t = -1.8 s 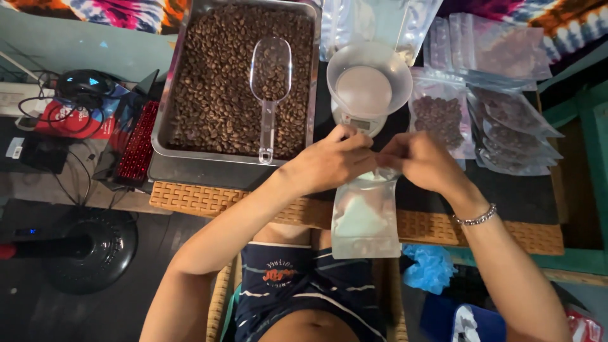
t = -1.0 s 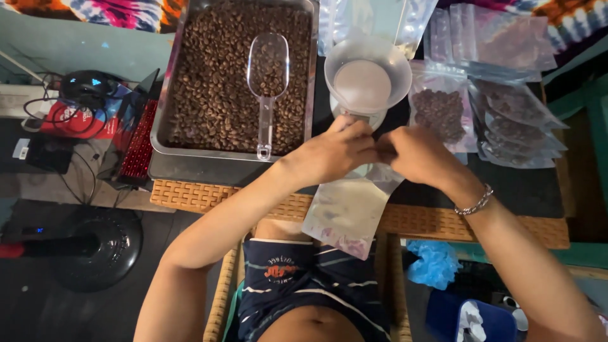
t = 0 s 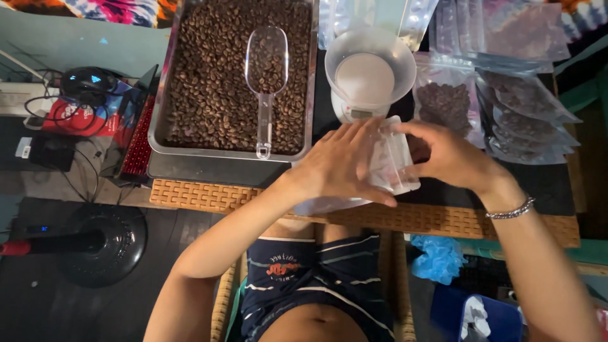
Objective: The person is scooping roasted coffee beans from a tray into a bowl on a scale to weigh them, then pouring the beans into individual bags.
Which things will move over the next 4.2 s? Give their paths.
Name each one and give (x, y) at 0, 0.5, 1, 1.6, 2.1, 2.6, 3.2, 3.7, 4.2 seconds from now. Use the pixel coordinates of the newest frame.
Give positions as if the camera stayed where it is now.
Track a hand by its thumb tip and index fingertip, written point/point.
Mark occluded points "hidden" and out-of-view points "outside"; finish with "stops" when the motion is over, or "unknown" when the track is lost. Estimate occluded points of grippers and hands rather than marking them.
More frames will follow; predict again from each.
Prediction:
empty silver zip pouch: (356, 173) (357, 179) (350, 185) (358, 178) (358, 182) stops
clear plastic scoop: (266, 77) (266, 77) (266, 77) (266, 77) (266, 77) (261, 77) (257, 78) (266, 96) (266, 134)
left hand: (393, 206)/(384, 116) (386, 209)/(389, 125) (394, 207)/(389, 151) (393, 189)/(365, 119) (359, 161)/(341, 128) (264, 123)/(236, 99) (208, 73)/(205, 67) (224, 58)/(220, 45) (232, 65)/(245, 51)
right hand: (394, 177)/(386, 125) (394, 184)/(395, 174) (384, 185)/(377, 163) (398, 156)/(398, 147) (407, 141)/(412, 127) (367, 157)/(367, 145) (254, 142)/(252, 131) (275, 110)/(282, 93) (278, 162)/(280, 158)

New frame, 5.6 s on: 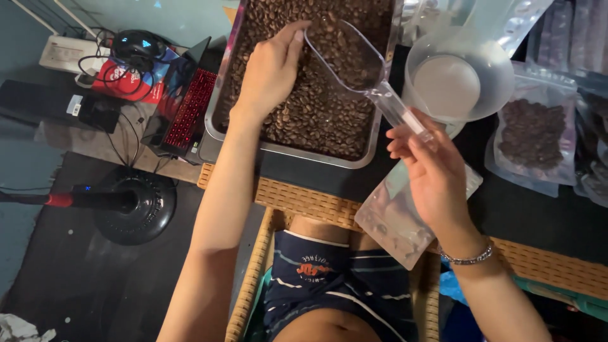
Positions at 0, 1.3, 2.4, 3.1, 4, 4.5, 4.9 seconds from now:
clear plastic scoop: (359, 72) (438, 54) (561, 55) (548, 72) (548, 80) (549, 84) (559, 81)
left hand: (298, 38)/(309, 24) outside (409, 59)/(409, 42) (416, 77)/(414, 51) (420, 75)/(415, 47) stops
right hand: (414, 139)/(409, 111) (534, 89)/(518, 76) outside outside outside outside outside

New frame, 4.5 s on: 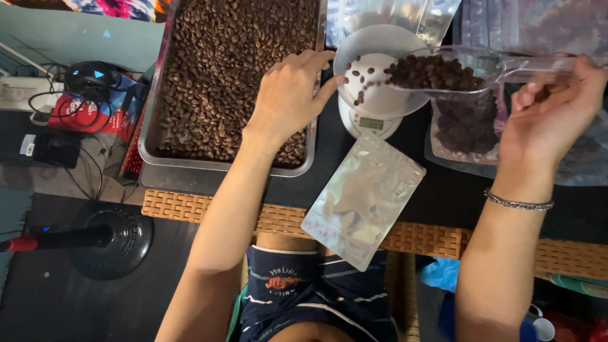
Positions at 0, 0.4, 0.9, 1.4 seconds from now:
clear plastic scoop: (465, 71) (475, 68) (484, 67) (488, 72)
right hand: (577, 71)/(556, 69) (584, 72)/(566, 81) (603, 72)/(573, 86) outside/(581, 68)

